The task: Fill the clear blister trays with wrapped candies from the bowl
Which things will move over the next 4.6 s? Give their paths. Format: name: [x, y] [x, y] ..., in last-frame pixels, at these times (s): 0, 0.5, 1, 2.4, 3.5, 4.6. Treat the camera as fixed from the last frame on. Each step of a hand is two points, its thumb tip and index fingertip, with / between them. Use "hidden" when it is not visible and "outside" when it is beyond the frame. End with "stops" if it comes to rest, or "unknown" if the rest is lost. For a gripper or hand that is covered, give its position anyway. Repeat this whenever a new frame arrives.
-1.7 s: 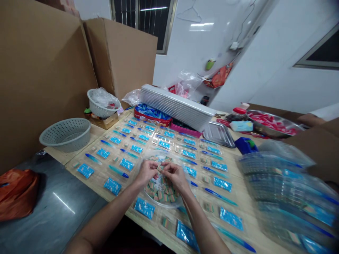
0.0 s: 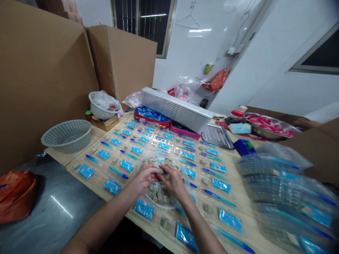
small tan and green striped candy: [160, 171] [161, 171] [160, 173] [160, 174] [162, 178] [100, 179]
left hand: [161, 171]/[158, 168] [161, 170]/[157, 170] [163, 176]/[158, 173] [162, 180]/[160, 171] [164, 181]/[161, 173] [78, 178]/[85, 180]
right hand: [160, 174]/[157, 167] [160, 172]/[158, 168] [162, 177]/[158, 171] [159, 183]/[158, 178] [161, 179]/[163, 180] [101, 176]/[101, 177]

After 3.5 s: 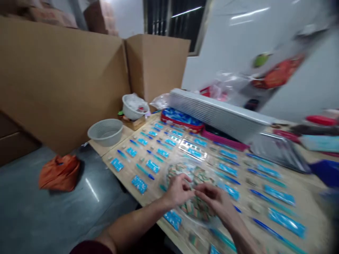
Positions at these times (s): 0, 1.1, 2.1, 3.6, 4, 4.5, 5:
small tan and green striped candy: [193, 190] [127, 175] hidden hidden hidden hidden hidden
small tan and green striped candy: hidden hidden hidden [192, 187] [193, 189] [191, 185] [186, 178]
left hand: [196, 194]/[192, 184] [110, 171]/[116, 173] [116, 171]/[120, 172] [192, 184]/[188, 182] [191, 183]/[187, 181] [195, 185]/[190, 184] [187, 178]/[181, 175]
right hand: [193, 190]/[194, 192] [128, 172]/[128, 174] [142, 179]/[139, 180] [193, 186]/[197, 187] [196, 191]/[199, 193] [193, 186]/[196, 189] [187, 180]/[186, 183]

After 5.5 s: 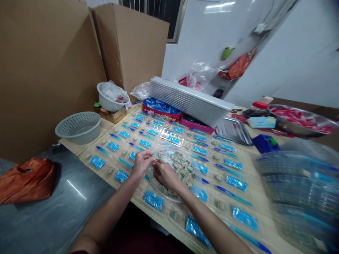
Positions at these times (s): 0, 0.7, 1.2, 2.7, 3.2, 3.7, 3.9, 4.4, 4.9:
clear plastic bowl of candies: [173, 174] [173, 174] [173, 174] [173, 174] [173, 174] [173, 174] [173, 174] [172, 174] [183, 168]
small tan and green striped candy: [155, 162] [169, 167] [172, 165] [171, 168] [171, 168] [169, 169] [169, 169] [187, 171] [206, 164]
left hand: [158, 156]/[153, 155] [168, 168]/[170, 169] [173, 164]/[168, 162] [171, 171]/[167, 160] [173, 168]/[166, 160] [171, 171]/[165, 161] [171, 172]/[166, 162] [150, 159]/[149, 156] [166, 151]/[162, 148]
right hand: [156, 172]/[153, 169] [171, 171]/[169, 171] [175, 166]/[174, 167] [171, 172]/[168, 166] [172, 169]/[171, 166] [169, 170]/[170, 171] [168, 170]/[170, 170] [186, 169]/[188, 169] [204, 162]/[204, 163]

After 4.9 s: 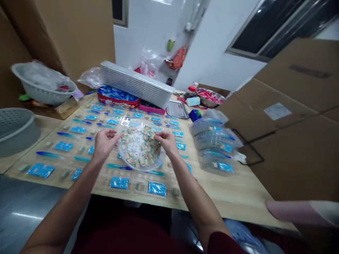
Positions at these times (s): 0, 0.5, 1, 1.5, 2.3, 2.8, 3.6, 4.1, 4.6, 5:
clear plastic bowl of candies: [140, 147] [178, 156] [180, 157] stops
small tan and green striped candy: [155, 138] [192, 146] [168, 145] [142, 160] [144, 160] hidden hidden hidden hidden hidden
small tan and green striped candy: hidden hidden hidden hidden hidden hidden [163, 150] [171, 146] [181, 149] [189, 150]
left hand: [121, 135]/[117, 134] [163, 145]/[159, 145] [135, 134]/[133, 137] [130, 151]/[130, 152] [137, 168]/[143, 161] [152, 161]/[153, 159] [160, 160]/[163, 156] [170, 148]/[170, 145] [185, 151]/[180, 149] [184, 149]/[179, 147]
right hand: [154, 136]/[154, 137] [192, 144]/[192, 144] [168, 146]/[169, 147] [144, 159]/[142, 161] [147, 158]/[143, 160] [170, 149]/[169, 150] [166, 155]/[166, 153] [170, 149]/[172, 146] [181, 149]/[180, 149] [189, 147]/[189, 148]

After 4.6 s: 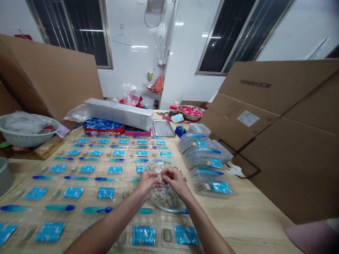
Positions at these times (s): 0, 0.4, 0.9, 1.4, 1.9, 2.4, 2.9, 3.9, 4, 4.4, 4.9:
small tan and green striped candy: [161, 176] [170, 176] [163, 175] [163, 179] [162, 179] [163, 183] [162, 184] [163, 184] [162, 184] [151, 175] [129, 167]
left hand: [165, 178]/[161, 176] [164, 176]/[160, 174] [165, 181]/[162, 175] [167, 186]/[166, 179] [166, 188]/[164, 177] [167, 190]/[164, 179] [168, 191]/[164, 180] [160, 189]/[162, 178] [159, 189]/[162, 178] [150, 186]/[148, 175] [115, 183]/[114, 180]
right hand: [162, 176]/[161, 176] [169, 173]/[170, 173] [165, 185]/[160, 176] [167, 187]/[161, 184] [166, 193]/[159, 182] [164, 194]/[161, 188] [162, 195]/[160, 186] [166, 188]/[164, 186] [165, 188]/[163, 185] [152, 176]/[154, 174] [131, 168]/[129, 168]

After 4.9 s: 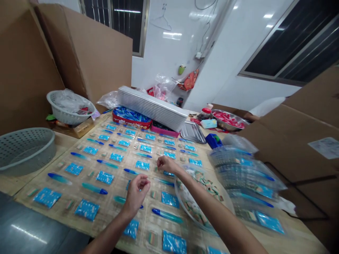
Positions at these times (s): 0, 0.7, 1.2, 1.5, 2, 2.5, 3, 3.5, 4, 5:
small tan and green striped candy: [158, 167] [170, 160] hidden hidden hidden hidden hidden hidden hidden hidden
small tan and green striped candy: hidden hidden hidden [186, 178] [199, 189] [205, 194] [208, 196] [209, 198] [212, 198] [207, 200]
left hand: [150, 184]/[148, 179] [157, 186]/[157, 185] [186, 198]/[189, 197] [186, 197]/[188, 197] [197, 192]/[194, 189] [205, 192]/[204, 195] [211, 195]/[206, 195] [208, 200]/[206, 196] [206, 203]/[208, 193] [210, 199]/[205, 193]
right hand: [160, 168]/[158, 167] [172, 163]/[169, 164] [182, 179]/[185, 180] [187, 187]/[186, 183] [201, 194]/[202, 190] [207, 200]/[206, 195] [212, 199]/[210, 193] [212, 202]/[208, 193] [214, 203]/[210, 192] [208, 203]/[201, 192]

